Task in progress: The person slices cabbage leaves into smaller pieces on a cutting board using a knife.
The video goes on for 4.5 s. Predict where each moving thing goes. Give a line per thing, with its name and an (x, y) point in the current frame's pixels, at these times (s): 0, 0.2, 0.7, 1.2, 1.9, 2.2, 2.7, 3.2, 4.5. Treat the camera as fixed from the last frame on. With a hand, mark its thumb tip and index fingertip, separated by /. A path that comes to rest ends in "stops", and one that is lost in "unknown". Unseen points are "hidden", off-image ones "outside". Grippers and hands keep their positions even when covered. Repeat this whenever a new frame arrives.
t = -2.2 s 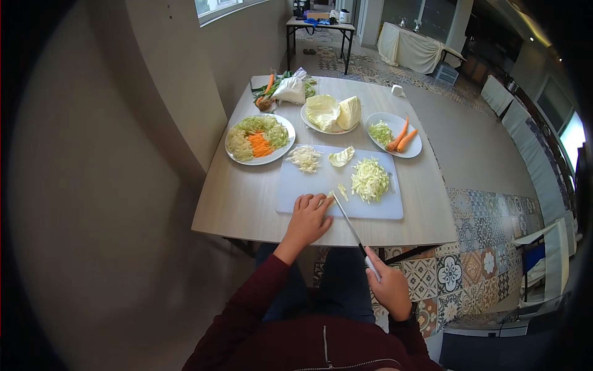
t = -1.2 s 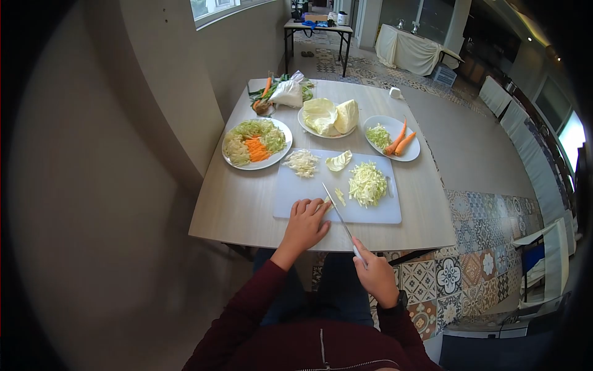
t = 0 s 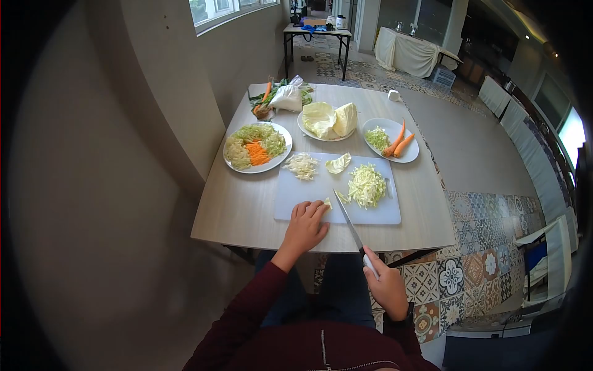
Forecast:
white-handled kitchen knife: (355, 234) (350, 239) (348, 240) (343, 237) (354, 236) (351, 237) (348, 242) (340, 223) (363, 231)
right hand: (365, 269)/(366, 246) (361, 271)/(361, 248) (359, 274)/(359, 250) (353, 272)/(353, 249) (362, 269)/(365, 246) (361, 272)/(362, 248) (358, 275)/(359, 251) (351, 255)/(351, 233) (371, 263)/(373, 241)

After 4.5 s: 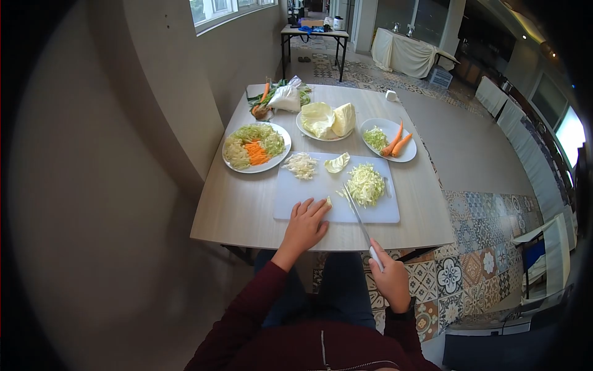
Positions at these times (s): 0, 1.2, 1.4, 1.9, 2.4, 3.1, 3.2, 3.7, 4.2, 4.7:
white-handled kitchen knife: (363, 229) (348, 244) (346, 240) (341, 230) (350, 238) (348, 239) (348, 239) (349, 244) (347, 239) (342, 230)
right hand: (371, 261)/(372, 239) (357, 280)/(358, 256) (354, 275)/(356, 252) (350, 265)/(352, 242) (360, 270)/(358, 246) (358, 271)/(358, 247) (358, 272)/(357, 248) (357, 278)/(358, 253) (355, 272)/(355, 248) (351, 265)/(351, 241)

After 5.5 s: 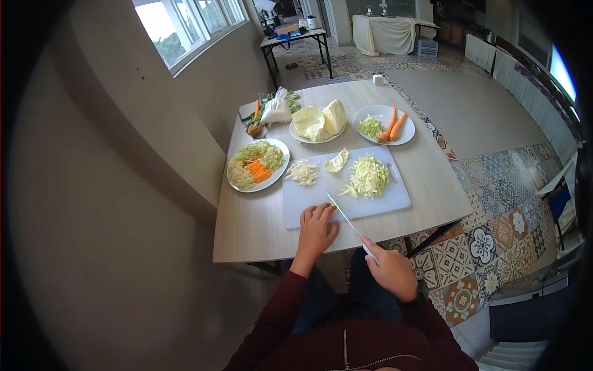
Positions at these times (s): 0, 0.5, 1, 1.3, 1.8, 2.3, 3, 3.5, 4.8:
white-handled kitchen knife: (353, 228) (370, 217) (376, 227) (383, 217) (386, 212) (385, 219) (392, 208) (393, 212) (380, 223)
small bunch of thin cabbage strips: (350, 191) (358, 191) (357, 194) (364, 190) (364, 191) (369, 188) hidden hidden hidden
left hand: (335, 224)/(333, 207) (336, 223)/(333, 207) (335, 223)/(334, 207) (335, 223)/(334, 208) (335, 223)/(334, 208) (335, 224)/(334, 208) (335, 224)/(335, 207) (335, 223)/(333, 205) (356, 203)/(357, 191)
right hand: (369, 259)/(364, 237) (381, 244)/(378, 222) (392, 254)/(386, 233) (394, 245)/(392, 224) (399, 246)/(399, 222) (395, 245)/(394, 225) (404, 242)/(404, 221) (404, 246)/(405, 224) (397, 261)/(389, 240)

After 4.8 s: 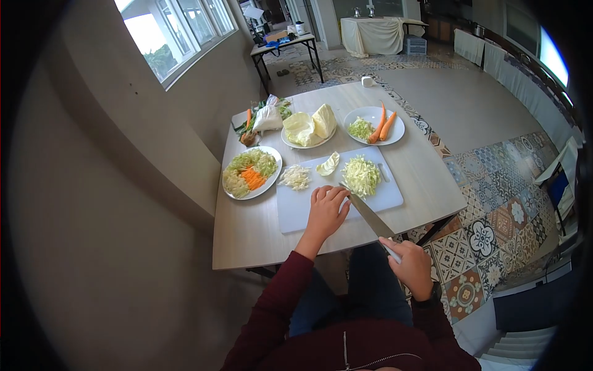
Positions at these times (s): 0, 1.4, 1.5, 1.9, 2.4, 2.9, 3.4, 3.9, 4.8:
white-handled kitchen knife: (372, 222) (367, 224) (365, 224) (365, 223) (359, 226) (354, 231) (351, 226) (349, 227) (355, 222)
left hand: (348, 204)/(349, 192) (289, 212)/(288, 213) (282, 215)/(281, 219) (292, 213)/(291, 210) (325, 221)/(324, 210) stops
right hand: (392, 258)/(383, 238) (385, 258)/(383, 235) (384, 258)/(382, 235) (383, 258)/(382, 235) (378, 259)/(373, 237) (373, 257)/(366, 238) (372, 253)/(364, 234) (370, 256)/(363, 237) (372, 250)/(365, 230)

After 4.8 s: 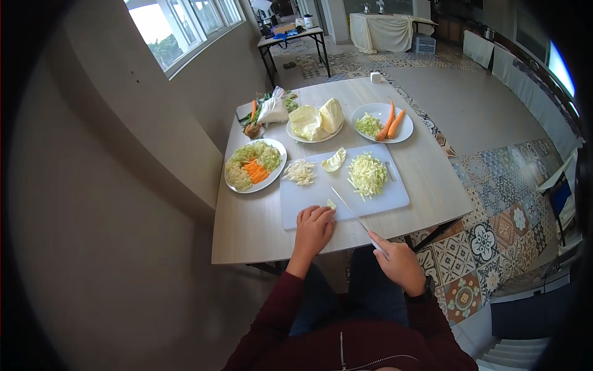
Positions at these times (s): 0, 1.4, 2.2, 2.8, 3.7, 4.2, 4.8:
white-handled kitchen knife: (360, 222) (362, 231) (363, 234) (361, 228) (360, 233) (356, 233) (359, 229)
right hand: (376, 252)/(370, 230) (384, 258)/(376, 241) (383, 262)/(374, 242) (379, 258)/(373, 238) (380, 263)/(373, 243) (377, 265)/(370, 245) (377, 262)/(372, 241)

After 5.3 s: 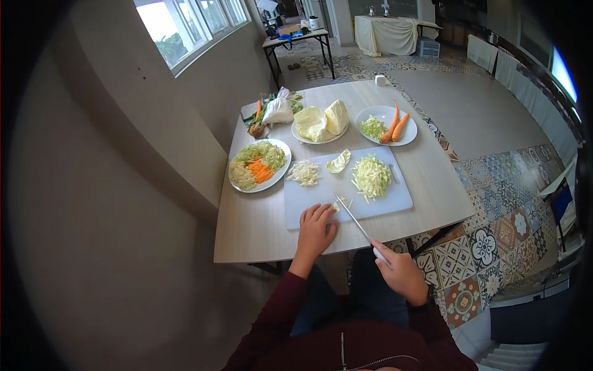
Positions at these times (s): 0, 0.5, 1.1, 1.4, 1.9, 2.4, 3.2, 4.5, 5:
white-handled kitchen knife: (362, 230) (365, 231) (366, 240) (359, 235) (355, 227) (353, 228) (349, 216) (369, 215) (371, 232)
small piece of cabbage leaf: (335, 207) (335, 207) (335, 207) (334, 206) (333, 207) (332, 206) (332, 208) hidden (313, 172)
left hand: (334, 222)/(333, 211) (335, 223)/(332, 210) (335, 223)/(333, 209) (335, 223)/(333, 209) (334, 223)/(332, 209) (334, 223)/(332, 209) (334, 224)/(333, 211) (344, 221)/(343, 203) (322, 173)/(317, 170)
right hand: (378, 261)/(374, 239) (379, 261)/(376, 240) (383, 270)/(378, 248) (375, 264)/(369, 243) (372, 257)/(367, 236) (371, 258)/(365, 237) (369, 246)/(362, 226) (388, 245)/(385, 223) (391, 263)/(384, 242)

